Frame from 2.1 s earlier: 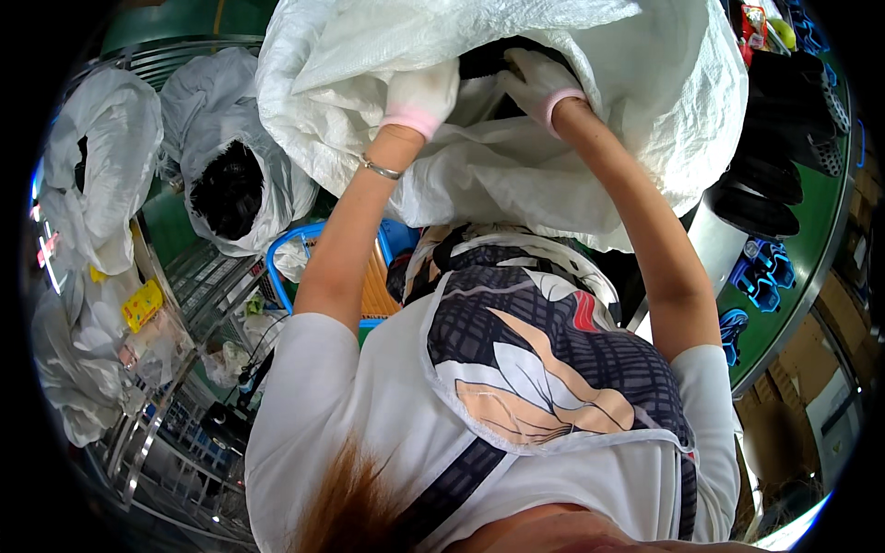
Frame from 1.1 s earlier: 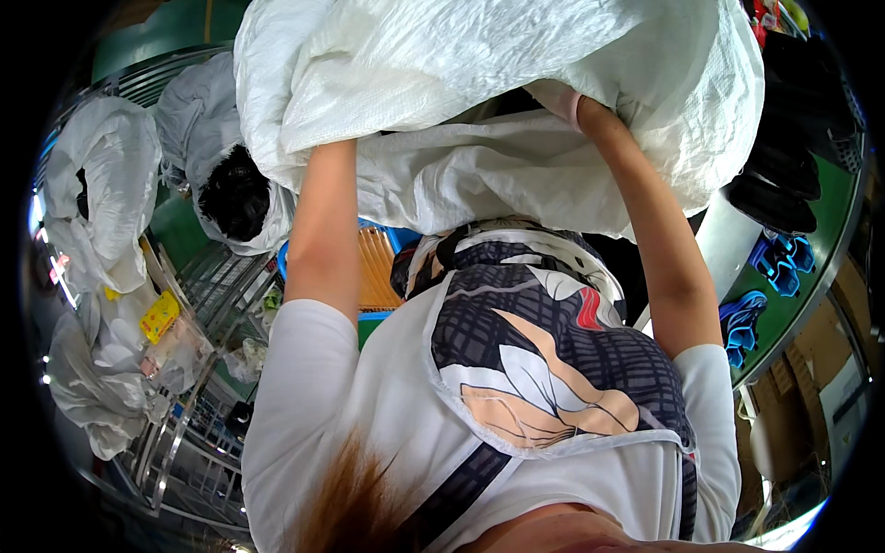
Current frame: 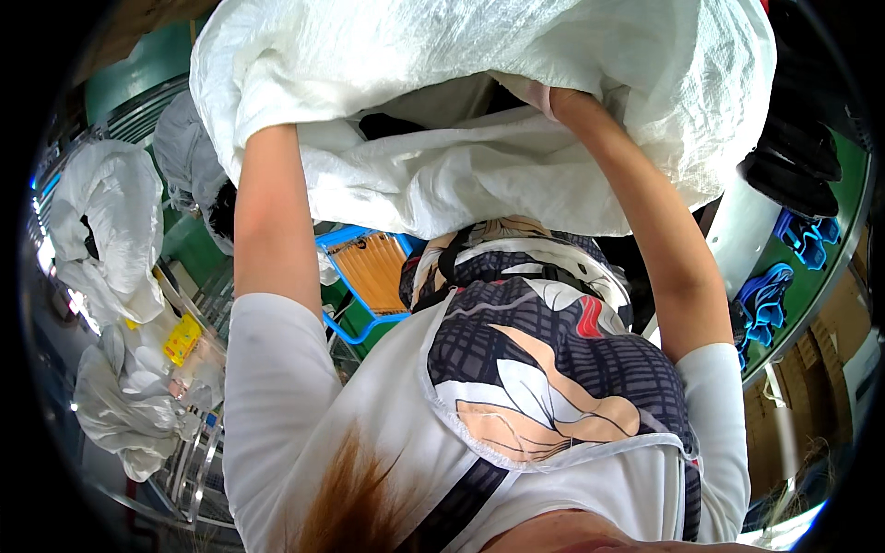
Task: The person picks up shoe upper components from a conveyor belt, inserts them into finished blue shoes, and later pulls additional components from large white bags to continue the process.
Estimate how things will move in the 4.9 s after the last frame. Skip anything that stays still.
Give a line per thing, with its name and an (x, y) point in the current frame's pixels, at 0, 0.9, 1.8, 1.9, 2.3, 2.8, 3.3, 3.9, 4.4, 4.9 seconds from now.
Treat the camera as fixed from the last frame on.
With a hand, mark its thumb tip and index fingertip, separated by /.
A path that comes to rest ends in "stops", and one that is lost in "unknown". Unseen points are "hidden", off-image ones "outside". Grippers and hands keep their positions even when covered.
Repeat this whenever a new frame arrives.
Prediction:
large white woven sack: (484, 104) (497, 106) (541, 117) (553, 113) (742, 359) stops
stack of black perforated shoe inserts: hidden hidden (513, 175) (477, 184) (494, 199) (554, 287) (692, 285) (736, 228) (703, 249) (751, 313)
right hand: (501, 74)/(502, 57) (478, 68)/(485, 52) (529, 137)/(540, 97) (544, 156)/(551, 122) (586, 227)/(602, 227) (669, 323)/(661, 298) (692, 336)/(691, 307) (681, 258)/(678, 239) (672, 238)/(659, 223) (723, 350)/(752, 348)

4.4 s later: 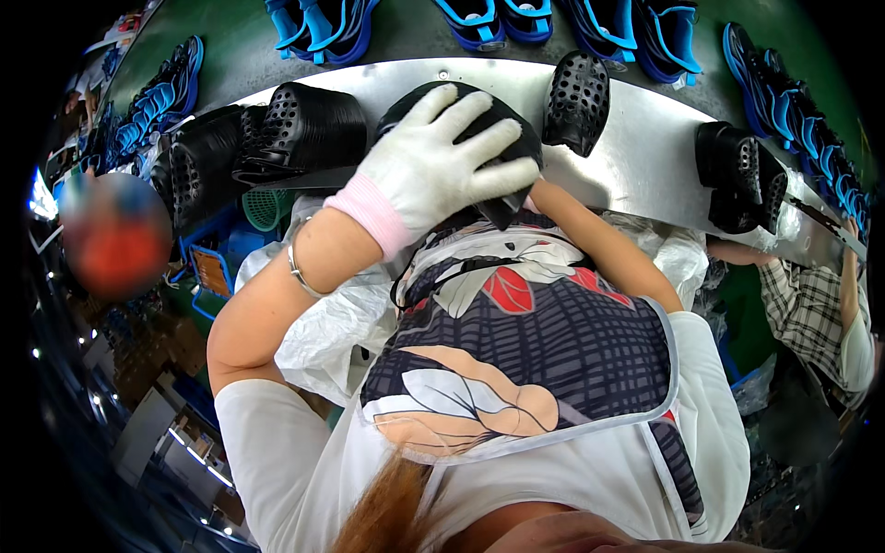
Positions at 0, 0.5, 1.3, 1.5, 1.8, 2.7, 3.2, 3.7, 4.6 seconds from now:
stack of black perforated shoe inserts: (459, 145) (437, 124) (508, 126) (516, 134) (523, 145) (512, 131) (501, 136) stops
pair of blue and black shoes: (321, 28) (321, 28) (301, 14) (312, 21) (354, 8) outside outside outside outside
black perforated shoe insert: hidden hidden hidden hidden hidden (500, 80) (361, 108) (363, 45) outside
left hand: (469, 172)/(524, 159) (392, 172)/(420, 98) (354, 18)/(335, 16) (305, 29)/(287, 32) (359, 8)/(351, 5) outside (288, 49)/(314, 33) outside/(324, 0) outside
right hand: (471, 170)/(464, 180) (467, 197)/(443, 144) (532, 215)/(533, 160) (535, 230)/(542, 176) (534, 237)/(547, 180) (550, 207)/(568, 114) (436, 152)/(458, 85) (382, 85)/(433, 43) outside

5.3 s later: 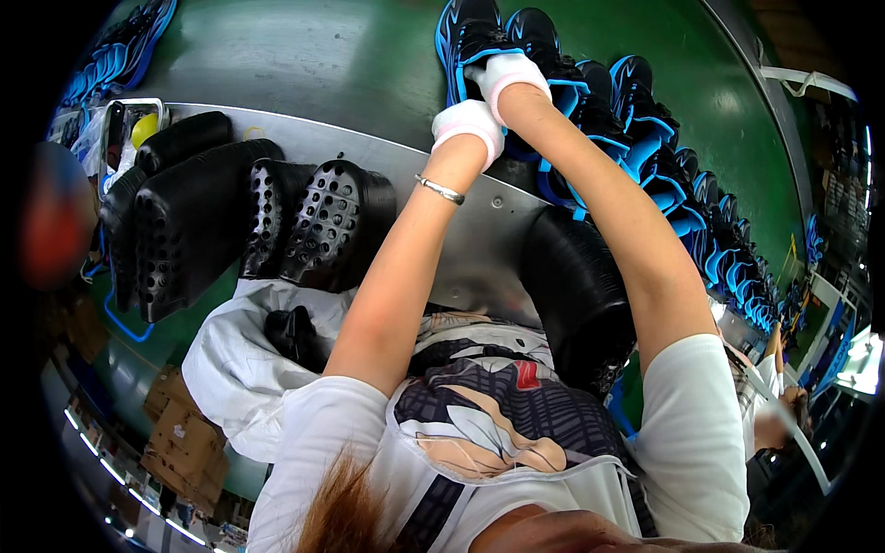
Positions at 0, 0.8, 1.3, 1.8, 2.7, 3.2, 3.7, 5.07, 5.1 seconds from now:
pair of blue and black shoes: (501, 62) (486, 58) (464, 92) (442, 57) (442, 57) (442, 57) (442, 57) (419, 60) (424, 56)
black perforated shoe insert: hidden hidden hidden hidden (618, 308) (474, 150) (487, 114) hidden hidden
left hand: (494, 133)/(482, 130) (480, 126)/(473, 119) (467, 114)/(455, 74) (465, 229)/(458, 199) (571, 313)/(597, 219) (468, 141)/(484, 116) (491, 101)/(493, 103) (470, 113)/(462, 105) (470, 112)/(463, 104)
right hand: (468, 68)/(490, 76) (480, 66)/(478, 60) (660, 281)/(657, 261) (576, 301)/(596, 267) (632, 346)/(666, 309) (510, 215)/(546, 186) (515, 147)/(535, 146) (458, 9)/(465, 11) (459, 6)/(467, 8)

